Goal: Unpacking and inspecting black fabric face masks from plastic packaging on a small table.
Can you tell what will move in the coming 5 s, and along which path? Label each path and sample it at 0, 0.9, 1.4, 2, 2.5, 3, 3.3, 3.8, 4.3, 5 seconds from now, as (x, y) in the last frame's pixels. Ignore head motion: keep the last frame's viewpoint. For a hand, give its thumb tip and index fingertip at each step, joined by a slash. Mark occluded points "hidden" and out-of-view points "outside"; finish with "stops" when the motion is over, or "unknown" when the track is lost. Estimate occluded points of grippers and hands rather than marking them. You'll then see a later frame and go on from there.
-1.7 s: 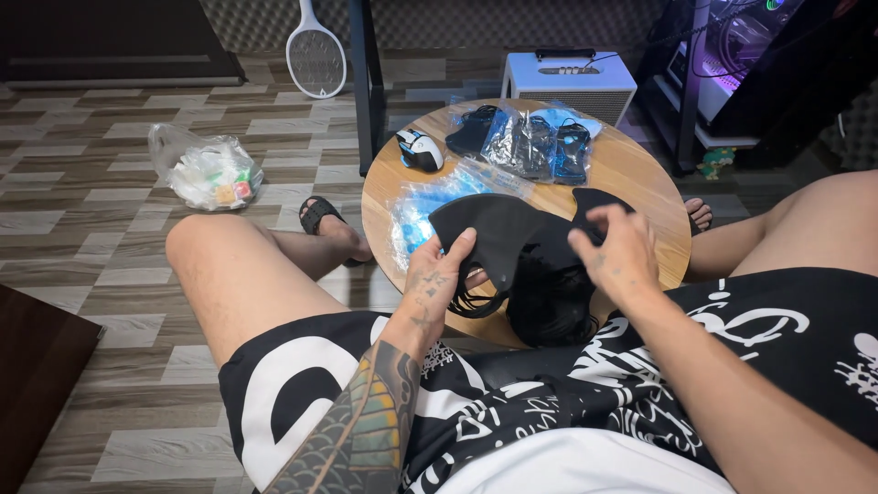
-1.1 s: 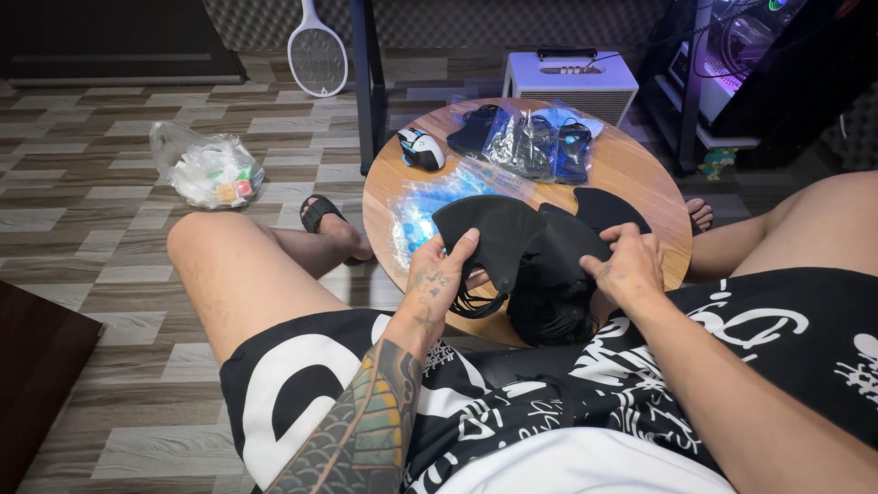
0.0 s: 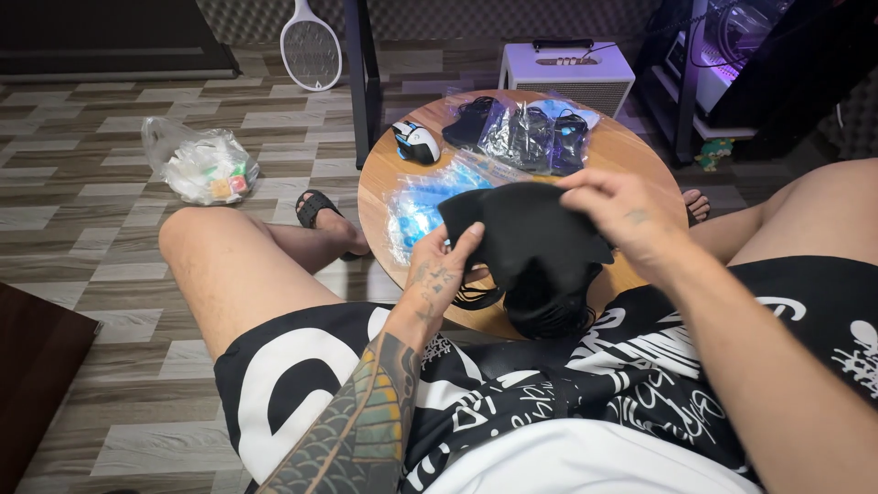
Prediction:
stack of black fabric face masks: (477, 224) (504, 243) (510, 243) (510, 242) (511, 237) (483, 227) stops
black fabric face mask: (543, 226) (508, 237) (513, 240) (512, 238) (513, 234) hidden hidden hidden hidden hidden
black fabric face mask: hidden hidden hidden hidden hidden (562, 242) (562, 242) (569, 231) (565, 247) (592, 237)
left hand: (483, 219)/(483, 228) (477, 192)/(505, 216) (498, 210)/(503, 219) (458, 198)/(474, 194) (509, 226)/(512, 240) (467, 222)/(472, 233) (472, 223)/(478, 232) (471, 223)/(476, 231) stops
right hand: (567, 198)/(560, 185) (537, 215)/(548, 207) (542, 200)/(529, 191) (539, 206)/(526, 200) (541, 190)/(529, 188) (593, 235)/(615, 228) (586, 248)/(610, 243) (583, 247)/(596, 238) (591, 254)/(609, 245) (627, 229)/(623, 228)

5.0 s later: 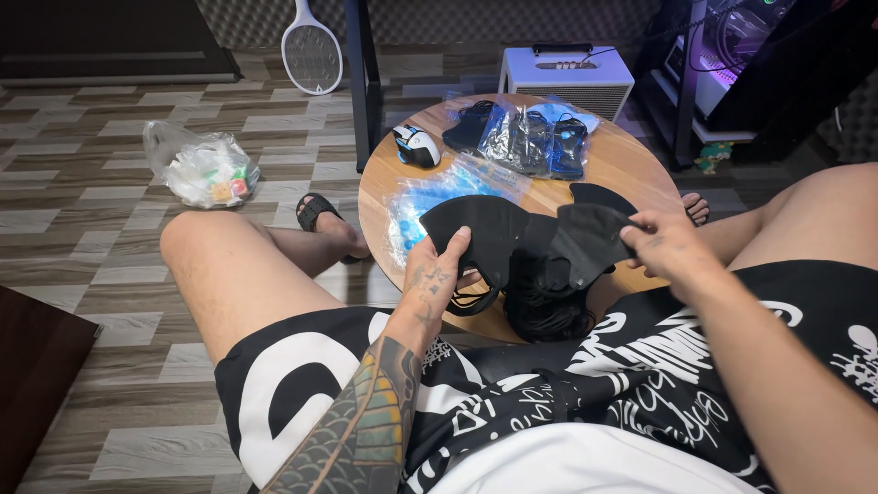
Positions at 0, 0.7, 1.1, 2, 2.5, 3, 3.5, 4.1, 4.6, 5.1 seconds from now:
stack of black fabric face masks: (480, 232) (492, 242) (499, 247) (510, 244) (510, 249) (502, 237) (494, 233) (486, 232) (472, 226) (498, 248)
black fabric face mask: (590, 240) (512, 236) (506, 240) (511, 240) (512, 244) (502, 236) hidden hidden hidden hidden
black fabric face mask: hidden hidden hidden hidden hidden hidden (560, 251) (562, 248) (539, 231) (502, 241)
left hand: (466, 227)/(470, 237) (502, 224)/(503, 241) (505, 229)/(505, 247) (453, 199)/(463, 210) (454, 198)/(474, 197) (498, 226)/(500, 238) (482, 223)/(484, 231) (479, 225)/(477, 230) (484, 222)/(482, 230) (509, 231)/(509, 242)
right hand: (625, 231)/(621, 230) (548, 223)/(558, 218) (539, 226)/(558, 219) (542, 202)/(532, 196) (539, 210)/(527, 204) (550, 185)/(542, 185) (583, 249)/(599, 237) (598, 242)/(608, 233) (566, 197)/(565, 186) (532, 216)/(539, 211)

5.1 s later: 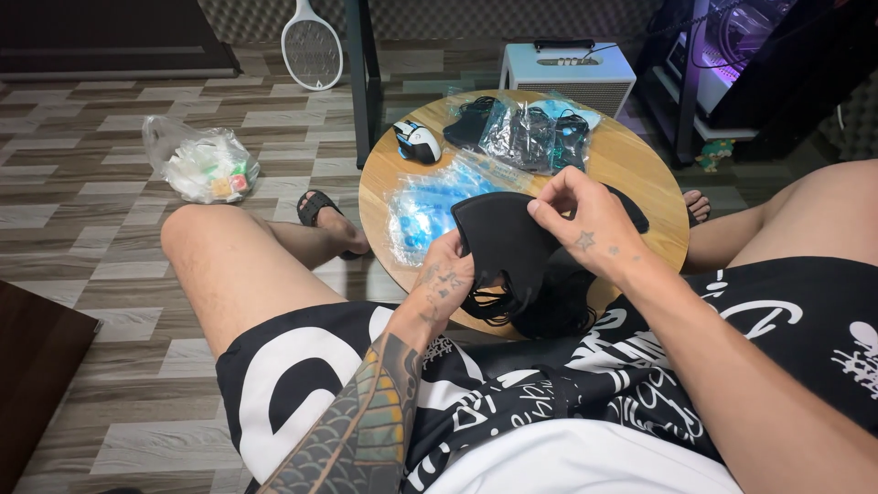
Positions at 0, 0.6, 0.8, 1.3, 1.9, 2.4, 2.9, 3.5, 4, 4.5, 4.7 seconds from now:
stack of black fabric face masks: (501, 243) (511, 238) (514, 239) (506, 241) (540, 229) (599, 201) (583, 203) (556, 198) (575, 181) (575, 193) (571, 202)
clear plastic bag with blue print: hidden hidden hidden hidden (450, 208) (450, 208) (450, 208) (475, 176) (492, 152) stops
left hand: (512, 226)/(511, 237) (503, 215)/(509, 237) (472, 186)/(483, 190) (441, 186)/(469, 180) (528, 220)/(519, 207) (400, 240)/(388, 243) (412, 239)/(402, 243) (456, 157)/(449, 160) (457, 174)/(434, 160) (459, 149)/(453, 100) (461, 130)/(460, 102)
right hand: (535, 210)/(542, 206) (532, 193)/(522, 186) (543, 198)/(529, 193) (535, 206)/(518, 202) (573, 180)/(566, 175) (594, 200)/(595, 209) (595, 203)/(601, 216) (565, 180)/(546, 198) (585, 193)/(583, 195) (584, 203)/(592, 209) (580, 211)/(596, 227)

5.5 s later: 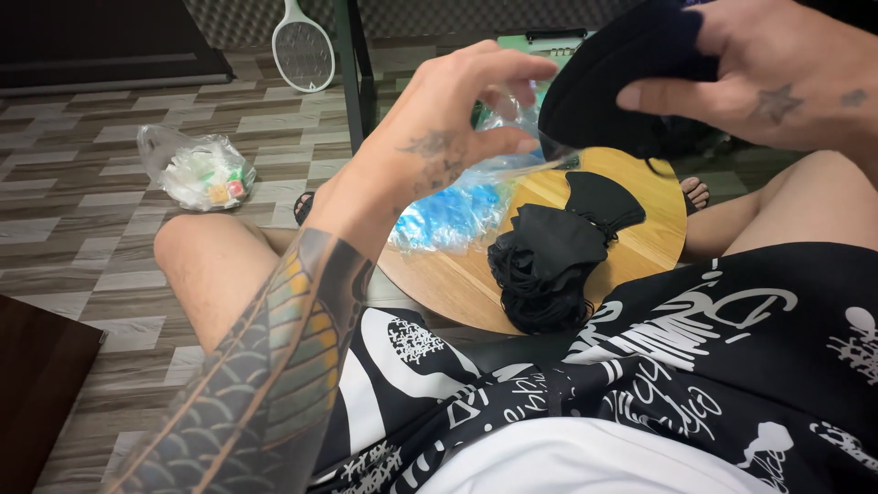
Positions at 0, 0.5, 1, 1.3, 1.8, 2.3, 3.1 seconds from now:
stack of black fabric face masks: (617, 82) (579, 139) (549, 186) (567, 147) (544, 155) (545, 168) (550, 144)
clear plastic bag with blue print: (510, 130) (530, 152) (531, 175) (540, 129) (549, 142) (549, 151) (544, 120)
left hand: (533, 148)/(557, 76) (546, 158)/(558, 121) (599, 112)/(586, 22) (521, 126)/(481, 82) (539, 149)/(523, 121) (533, 130)/(526, 132) (537, 144)/(510, 132)
right hand: (627, 97)/(603, 73) (600, 142)/(608, 163) (582, 170)/(573, 196) (603, 147)/(610, 178) (610, 143)/(558, 152) (613, 121)/(575, 150) (624, 163)/(587, 173)

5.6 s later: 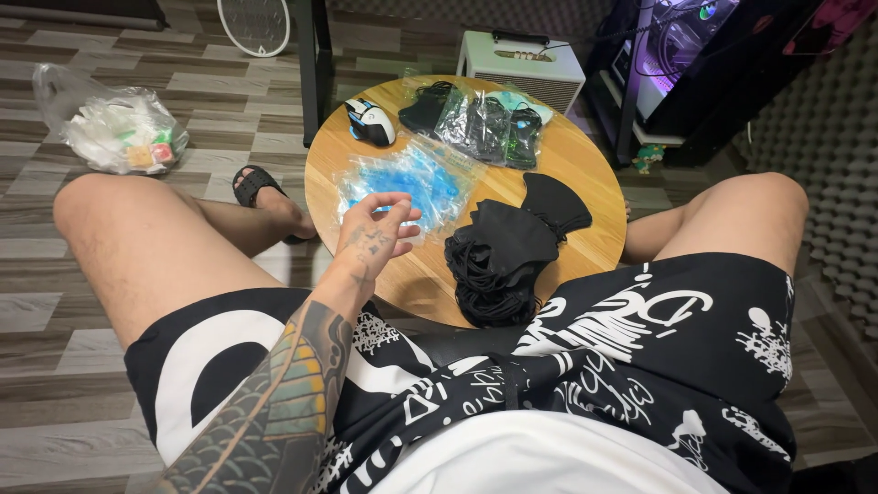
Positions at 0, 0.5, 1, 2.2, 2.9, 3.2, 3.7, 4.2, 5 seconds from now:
black fabric face mask: (516, 233) (516, 233) (516, 233) (522, 214) (431, 219) (429, 222) (436, 220) (422, 211) (451, 224)
black fabric face mask: hidden hidden hidden hidden (508, 234) (508, 234) (512, 233) (528, 215) (460, 226)
left hand: (407, 205)/(407, 201) (410, 213)/(410, 208) (419, 222)/(426, 223) (444, 213)/(435, 216) (424, 216)/(416, 219) (430, 223)/(411, 212) (430, 223)/(420, 219) (400, 210)/(389, 201) (454, 211)/(460, 222)

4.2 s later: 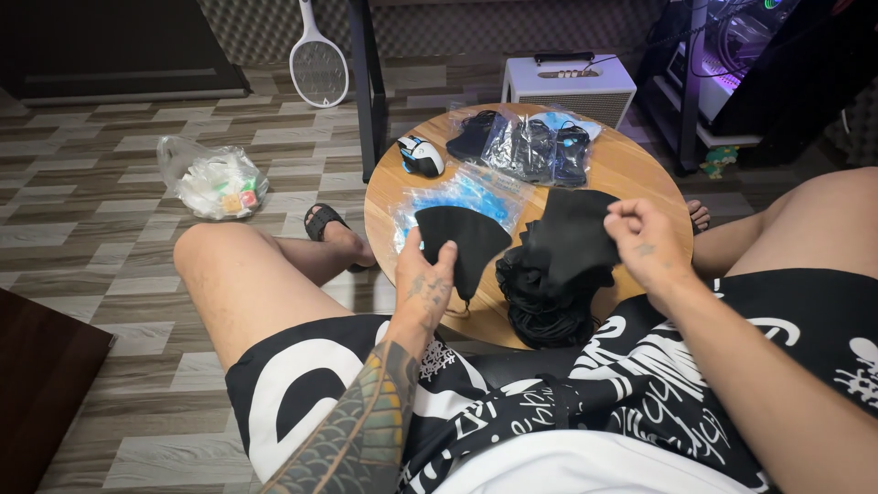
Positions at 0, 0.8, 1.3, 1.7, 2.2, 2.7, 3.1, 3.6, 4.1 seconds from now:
black fabric face mask: (465, 240) (490, 251) (484, 247) (483, 246) (477, 244) (491, 255) (500, 261) (508, 264) (517, 264)
black fabric face mask: (576, 236) (503, 252) (489, 247) (486, 246) (479, 244) hidden hidden hidden hidden
black fabric face mask: hidden hidden (556, 259) (560, 256) (572, 248) (504, 251) (507, 259) (513, 262) (520, 263)
left hand: (444, 240)/(435, 232) (494, 239)/(502, 248) (484, 238)/(488, 244) (478, 240)/(479, 242) (466, 237)/(464, 235) (488, 240)/(494, 245) (491, 235)/(509, 254) (485, 228)/(503, 240) (468, 218)/(481, 214)
right hand: (610, 221)/(609, 211) (534, 234)/(533, 227) (565, 222)/(568, 218) (586, 264)/(594, 249) (605, 233)/(603, 223) (536, 229)/(538, 217) (530, 236)/(533, 226) (529, 227)/(519, 222) (538, 230)/(523, 224)

